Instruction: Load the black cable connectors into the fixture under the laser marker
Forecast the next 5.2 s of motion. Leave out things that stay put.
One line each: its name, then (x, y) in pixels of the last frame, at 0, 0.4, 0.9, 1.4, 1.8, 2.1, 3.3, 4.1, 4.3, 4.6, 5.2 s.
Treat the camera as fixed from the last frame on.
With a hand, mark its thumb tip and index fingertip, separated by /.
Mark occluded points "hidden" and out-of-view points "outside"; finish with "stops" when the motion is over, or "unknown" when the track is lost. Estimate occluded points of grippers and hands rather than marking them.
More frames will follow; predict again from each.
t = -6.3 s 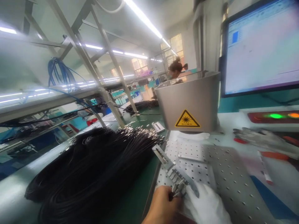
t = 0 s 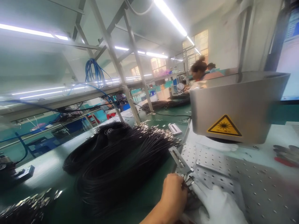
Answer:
bunch of black cables with metal connectors: (186, 183) (182, 188) (186, 180) (188, 179) (186, 181) (186, 185) (194, 186) (186, 184) (187, 184) (187, 187) (185, 189)
left hand: (181, 190)/(187, 191) (182, 199)/(181, 192) (181, 180)/(185, 182) (179, 189)/(183, 186) (181, 185)/(186, 187) (181, 187)/(185, 189) (185, 196)/(191, 183) (192, 201)/(197, 205) (198, 206)/(201, 200) (201, 207)/(200, 201) (201, 210)/(202, 202)
right hand: (198, 199)/(189, 187) (200, 200)/(189, 185) (204, 202)/(187, 181) (204, 206)/(188, 184) (199, 206)/(187, 184) (199, 206)/(187, 183) (208, 174)/(201, 173) (204, 185)/(197, 178) (204, 186)/(196, 177) (209, 184)/(197, 177) (202, 188)/(196, 182)

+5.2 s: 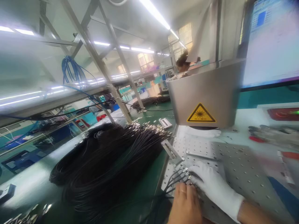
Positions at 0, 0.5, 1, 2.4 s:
bunch of black cables with metal connectors: (178, 179) (182, 174) (181, 174) (189, 176)
left hand: (192, 194)/(193, 187) (183, 188)/(184, 188) (190, 190)/(189, 182) (185, 183)/(189, 173)
right hand: (193, 175)/(187, 170) (193, 175)/(183, 165) (199, 172)/(186, 162) (200, 168)/(188, 159)

